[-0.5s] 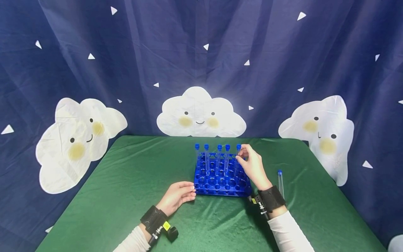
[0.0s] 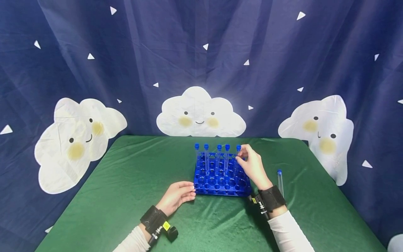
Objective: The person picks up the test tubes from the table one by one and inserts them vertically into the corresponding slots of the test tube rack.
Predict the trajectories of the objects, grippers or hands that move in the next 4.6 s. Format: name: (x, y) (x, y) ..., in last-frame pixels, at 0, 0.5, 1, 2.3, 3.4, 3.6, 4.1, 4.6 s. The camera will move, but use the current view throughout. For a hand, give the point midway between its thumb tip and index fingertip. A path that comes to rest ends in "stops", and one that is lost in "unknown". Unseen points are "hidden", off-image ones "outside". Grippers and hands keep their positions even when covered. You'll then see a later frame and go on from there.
clear test tube with blue cap: (281, 183) (281, 183) (281, 183) (280, 184) (275, 169) (272, 165) (256, 155) (251, 156)
right hand: (238, 154) (238, 156) (262, 150) (282, 179) (278, 156) (276, 151) (263, 146) (256, 148)

